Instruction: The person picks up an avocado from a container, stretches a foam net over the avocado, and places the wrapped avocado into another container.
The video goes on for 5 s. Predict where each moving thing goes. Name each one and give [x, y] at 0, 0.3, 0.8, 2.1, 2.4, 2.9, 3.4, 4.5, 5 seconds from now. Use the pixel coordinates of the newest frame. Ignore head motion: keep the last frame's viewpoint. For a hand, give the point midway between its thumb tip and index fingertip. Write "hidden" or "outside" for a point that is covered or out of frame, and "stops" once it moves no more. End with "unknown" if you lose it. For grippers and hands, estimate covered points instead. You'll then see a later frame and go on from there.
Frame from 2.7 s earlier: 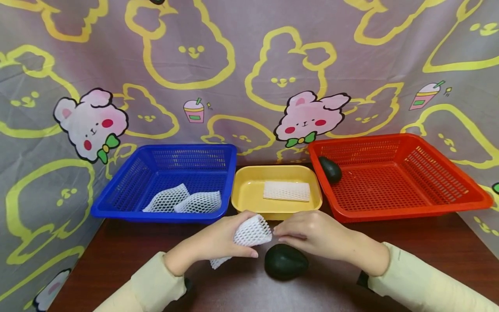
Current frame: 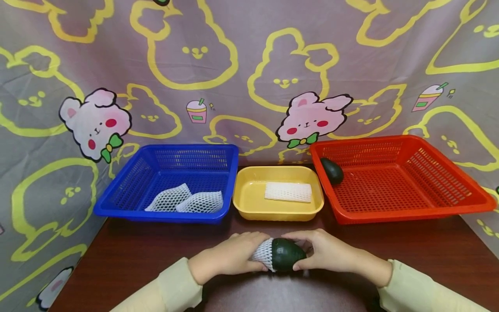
dark green avocado: [286, 255] [285, 256] [283, 256] [278, 254] [274, 255] [278, 251] [281, 251] [270, 253] [276, 249]
white foam net sleeve: [260, 254] [264, 255] [267, 255] [268, 254] [265, 254] [272, 251] [278, 251] [268, 253] [276, 249]

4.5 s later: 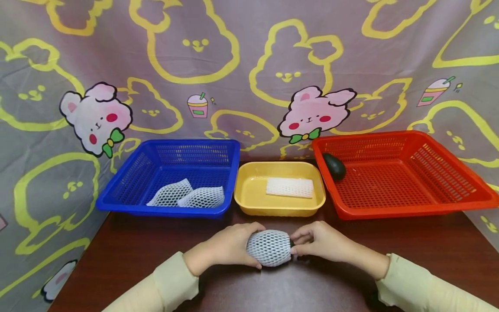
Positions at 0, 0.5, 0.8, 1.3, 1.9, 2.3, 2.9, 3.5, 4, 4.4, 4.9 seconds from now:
white foam net sleeve: [269, 248] [277, 244] [281, 244] [276, 244] stops
left hand: [263, 249] [274, 245] [277, 246] [268, 246] stops
right hand: [290, 247] [295, 245] [295, 247] [295, 247] [291, 250] [291, 252] [294, 252] [302, 245] [319, 224] [347, 194] [353, 191]

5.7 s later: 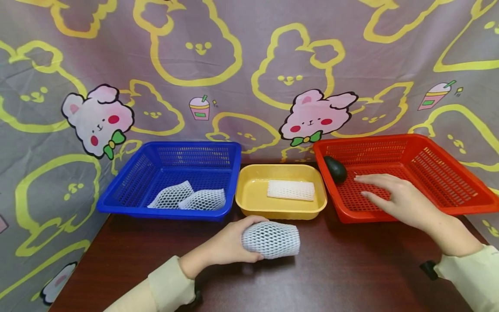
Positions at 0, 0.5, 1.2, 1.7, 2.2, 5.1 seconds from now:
dark green avocado: [267, 239] [261, 234] [254, 225] [255, 218] [231, 201] [148, 189]
white foam net sleeve: [271, 239] [266, 234] [260, 225] [260, 218] [236, 201] [150, 188]
left hand: [266, 240] [261, 234] [255, 225] [254, 218] [232, 199] [140, 192]
right hand: [360, 190] [363, 182] [357, 171] [345, 168] [347, 175] [329, 166]

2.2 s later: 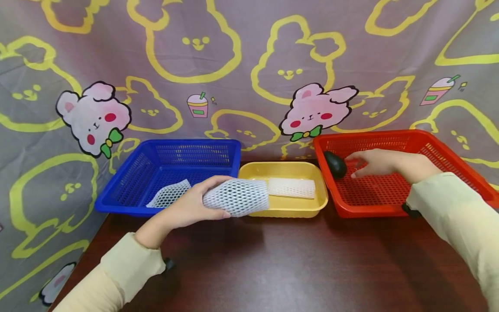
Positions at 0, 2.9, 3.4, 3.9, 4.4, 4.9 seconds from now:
dark green avocado: [232, 198] [146, 187] [147, 188] [146, 189] stops
white foam net sleeve: [236, 198] [148, 185] [148, 187] [147, 188] [144, 191] [144, 191]
dark green avocado: [335, 165] [334, 164] [336, 166] [338, 169] [342, 167] [352, 164]
left hand: [232, 196] [139, 191] [137, 193] [136, 195] [139, 187] [151, 176]
right hand: [349, 170] [330, 162] [328, 168] [331, 171] [337, 169] [347, 164]

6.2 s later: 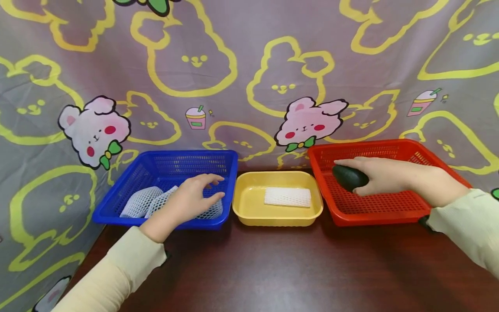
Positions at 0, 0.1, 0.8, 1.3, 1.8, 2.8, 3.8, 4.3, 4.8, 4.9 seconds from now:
dark green avocado: [351, 179] [350, 179] [337, 201] [319, 226] [306, 245] [289, 263] stops
left hand: [223, 188] [226, 189] [252, 194] [265, 196] [277, 199] [283, 193] [281, 197] [273, 200] stops
right hand: [344, 179] [344, 180] [330, 203] [312, 227] [300, 247] [284, 264] stops

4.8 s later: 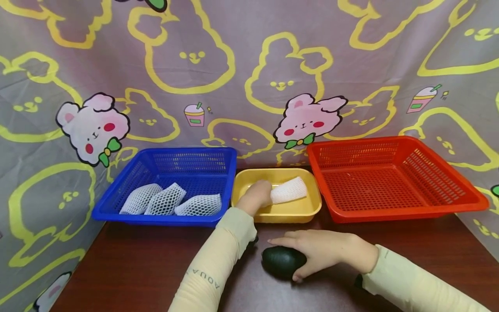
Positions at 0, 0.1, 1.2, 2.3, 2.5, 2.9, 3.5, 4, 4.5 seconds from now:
white foam net sleeve: [285, 191] [285, 190] [280, 186] [270, 211] [269, 216] [268, 223] [266, 226] [257, 242] [264, 247]
left hand: [269, 197] [269, 197] [265, 194] [254, 218] [256, 223] [255, 230] [259, 223] [272, 228] [268, 239]
right hand: [281, 261] [281, 261] [289, 226] [302, 211] [298, 216] [295, 218] [287, 235] [278, 241] [274, 247]

